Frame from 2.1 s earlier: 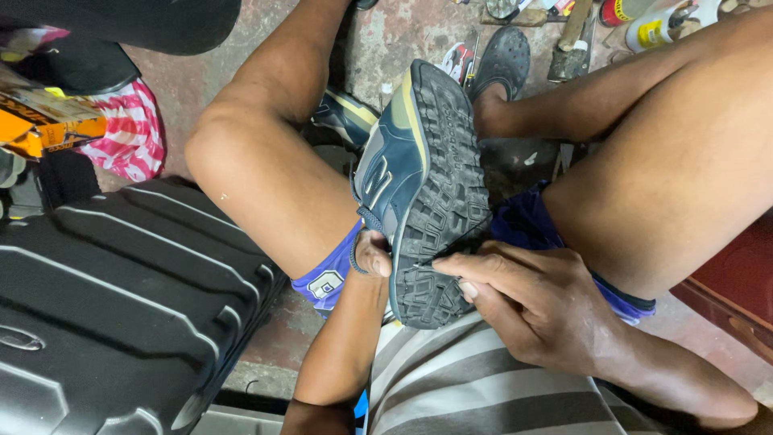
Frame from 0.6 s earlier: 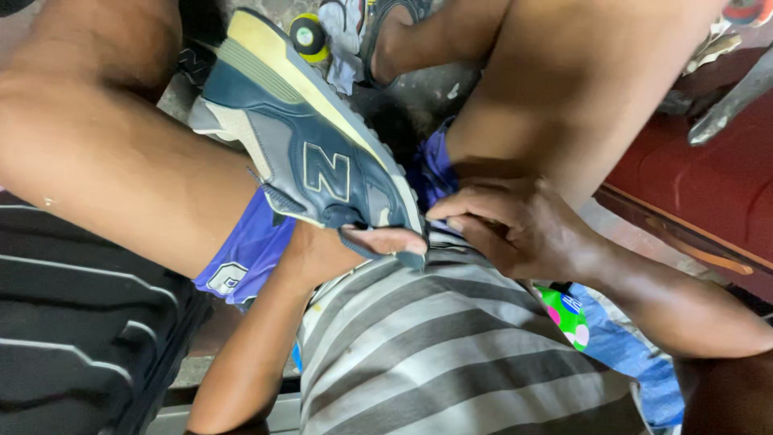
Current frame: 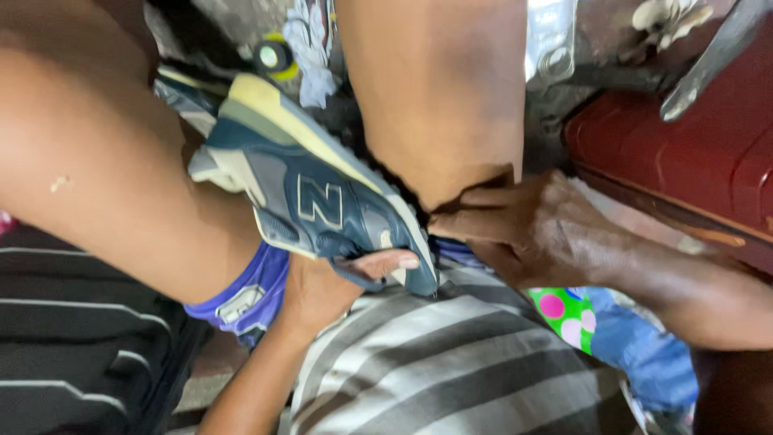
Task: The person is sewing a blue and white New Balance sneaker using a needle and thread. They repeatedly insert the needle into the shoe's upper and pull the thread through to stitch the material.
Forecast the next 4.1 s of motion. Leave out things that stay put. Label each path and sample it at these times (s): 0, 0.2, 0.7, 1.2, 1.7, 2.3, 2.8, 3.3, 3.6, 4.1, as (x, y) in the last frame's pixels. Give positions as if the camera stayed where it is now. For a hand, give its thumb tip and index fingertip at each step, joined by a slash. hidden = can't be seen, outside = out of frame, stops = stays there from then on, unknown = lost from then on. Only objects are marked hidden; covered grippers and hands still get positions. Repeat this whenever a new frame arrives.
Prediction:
blue and white New Balance sneaker: (312, 184) (313, 175) (306, 184) (290, 183) (284, 177) (285, 176) (261, 199) (303, 178) (340, 175) (334, 173)
left hand: (411, 259)/(378, 219) (414, 256)/(378, 216) (411, 274)/(375, 236) (402, 264)/(386, 257) (399, 263)/(377, 255) (400, 270)/(373, 245) (408, 301)/(322, 243) (375, 298)/(335, 245) (101, 237)/(111, 248) (331, 219)/(321, 193)
right hand: (471, 232)/(440, 222) (473, 238)/(438, 220) (477, 251)/(450, 237) (474, 259)/(435, 230) (445, 253)/(429, 234) (442, 250)/(441, 243) (465, 282)/(448, 258) (476, 221)/(468, 214) (498, 209)/(486, 199) (504, 211)/(496, 200)

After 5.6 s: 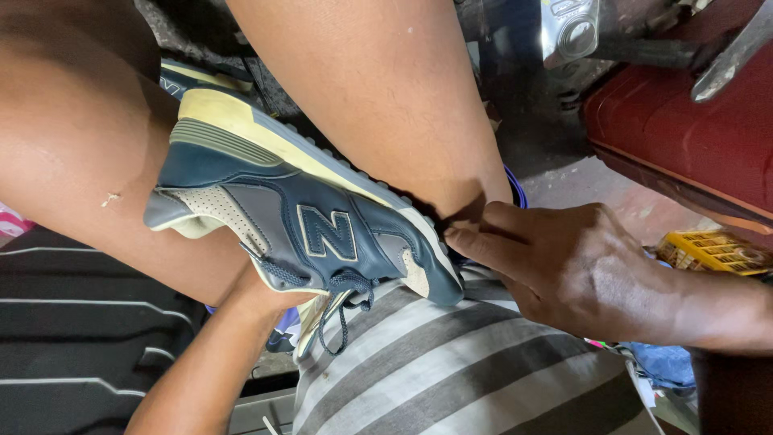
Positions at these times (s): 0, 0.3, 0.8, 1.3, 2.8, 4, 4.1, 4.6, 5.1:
left hand: (358, 252)/(361, 222) (361, 260)/(368, 224) (336, 274)/(344, 237) (330, 273)/(338, 238) (409, 276)/(394, 259) (410, 277)/(394, 264) (403, 277)/(385, 263) (282, 314)/(263, 275) (216, 267)/(158, 333)
right hand: (510, 262)/(464, 232) (502, 270)/(465, 234) (469, 263)/(455, 246) (455, 283)/(495, 253) (470, 274)/(460, 245) (467, 267)/(493, 242) (468, 289)/(499, 256) (439, 330)/(471, 263) (439, 309)/(453, 241)

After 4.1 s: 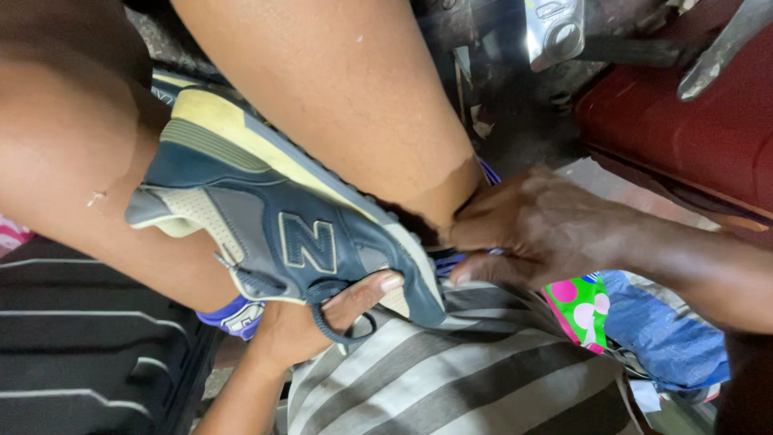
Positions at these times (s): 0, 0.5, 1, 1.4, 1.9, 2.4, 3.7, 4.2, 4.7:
blue and white New Balance sneaker: (284, 215) (278, 211) (295, 213) (297, 210) (299, 211) (297, 205) (294, 238) (274, 223) (288, 219)
sewing awl needle: hidden (447, 255) hidden hidden hidden hidden (356, 342) (363, 319) (385, 298)
black thread: hidden hidden (210, 254) (201, 263) (188, 261) (169, 282) stops
left hand: (391, 283)/(374, 270) (270, 325)/(250, 287) (205, 280)/(148, 348) (96, 272)/(103, 339) outside (392, 290)/(384, 251) (323, 344)/(303, 263) (341, 330)/(320, 266) (365, 316)/(344, 268)
right hand: (455, 293)/(486, 259) (427, 335)/(457, 267) (428, 314)/(440, 246) (430, 295)/(446, 251) (430, 292)/(450, 251) (422, 304)/(443, 256) (410, 333)/(366, 331) (423, 324)/(376, 311) (427, 303)/(395, 293)

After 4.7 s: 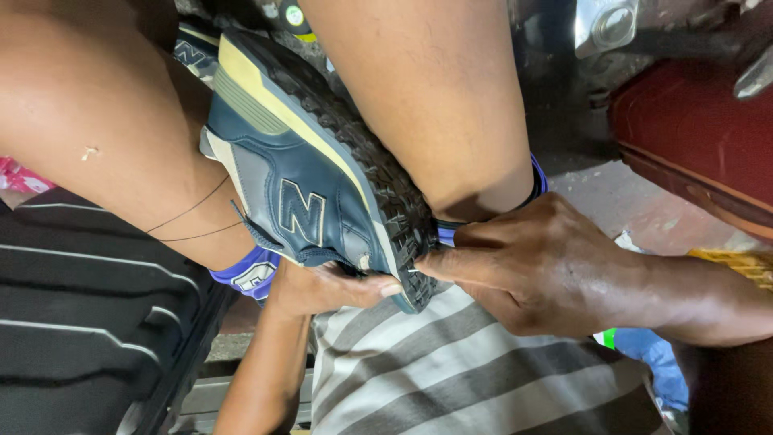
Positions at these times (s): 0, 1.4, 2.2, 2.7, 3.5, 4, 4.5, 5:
blue and white New Balance sneaker: (316, 175) (300, 185) (299, 182) (299, 185) (326, 185) (347, 165) (333, 167) (306, 181)
black thread: (193, 220) (193, 220) (193, 220) (193, 220) (192, 212) (191, 208) (181, 209) (182, 214)
left hand: (388, 290)/(371, 235) (397, 269)/(392, 256) (393, 274)/(398, 257) (381, 280)/(392, 259) (274, 247)/(252, 210) (198, 250)/(199, 249) (309, 229)/(296, 206) (270, 222)/(291, 221)
right hand: (463, 279)/(429, 265) (463, 236)/(441, 230) (471, 259)/(444, 234) (443, 264)/(435, 245) (478, 216)/(466, 212) (493, 206)/(484, 201) (490, 208)/(476, 200) (477, 221)/(451, 212)

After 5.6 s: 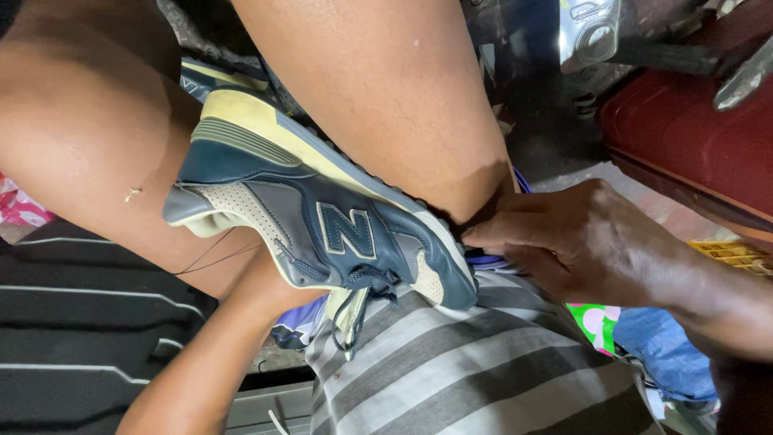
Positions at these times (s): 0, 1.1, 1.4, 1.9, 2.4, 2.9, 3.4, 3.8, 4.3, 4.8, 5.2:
blue and white New Balance sneaker: (320, 205) (313, 202) (317, 200) (314, 212) (333, 200) (334, 197) (330, 200) (323, 205) (299, 204) (299, 212) (294, 216)
sewing awl needle: hidden hidden hidden hidden hidden hidden hidden (493, 268) (475, 283) (466, 300) (484, 277)
black thread: (211, 254) (209, 250) (213, 246) (208, 253) (230, 264) (246, 267) (247, 272) (478, 235) (407, 311) (397, 318) (390, 345)
left hand: (371, 262)/(370, 234) (358, 269)/(363, 234) (352, 269)/(358, 233) (339, 276)/(330, 243) (300, 255)/(302, 269) (501, 259)/(499, 238) (488, 238)/(473, 224) (480, 249)/(465, 242) (375, 312)/(374, 288) (367, 337)/(363, 326) (351, 382)/(349, 371)
right hand: (504, 252)/(470, 235) (508, 261)/(484, 232) (480, 261)/(502, 240) (491, 248)/(544, 218) (531, 256)/(586, 217) (519, 255)/(570, 218) (505, 257)/(555, 221) (505, 285)/(509, 269) (455, 284)/(455, 277) (444, 284)/(435, 267) (459, 283)/(447, 269)

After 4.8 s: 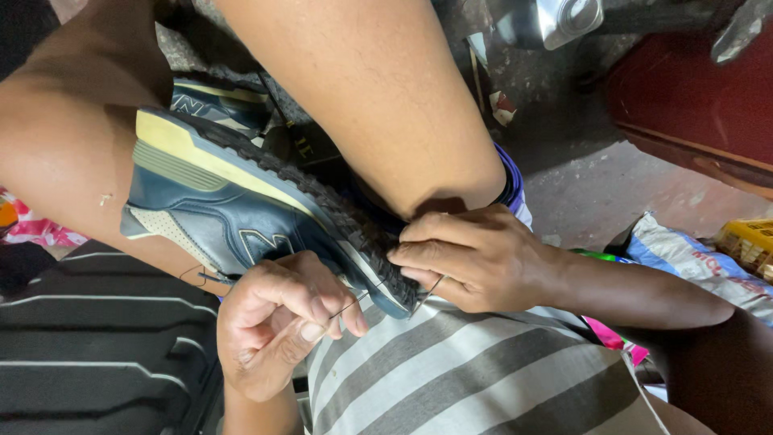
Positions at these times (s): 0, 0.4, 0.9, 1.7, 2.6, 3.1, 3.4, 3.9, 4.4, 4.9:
blue and white New Balance sneaker: (266, 211) (261, 216) (259, 225) (277, 199) (277, 199) (277, 199) (284, 210) (290, 202) (284, 196) (292, 202)
sewing awl needle: (435, 285) (451, 262) (415, 307) (495, 246) (473, 247) (479, 228) (454, 223) (456, 225) (448, 228) (458, 234)
black thread: (353, 302) (345, 328) (349, 327) (184, 276) (461, 174) (465, 202) (462, 220) (462, 218) (182, 240) (179, 237)
left hand: (321, 320)/(316, 310) (304, 361)/(305, 353) (330, 364)/(320, 355) (436, 289)/(425, 196) (450, 269)/(427, 137) (263, 249)/(254, 230) (257, 251)/(242, 262) (238, 252)/(247, 240) (98, 233)/(85, 281) (300, 254)/(296, 233)
right hand: (413, 272)/(401, 255) (429, 270)/(413, 256) (404, 286)/(393, 270) (463, 264)/(447, 245) (488, 234)/(467, 198) (461, 257)/(443, 197) (420, 265)/(408, 198) (422, 268)/(410, 202) (417, 270)/(405, 200) (425, 274)/(417, 205)

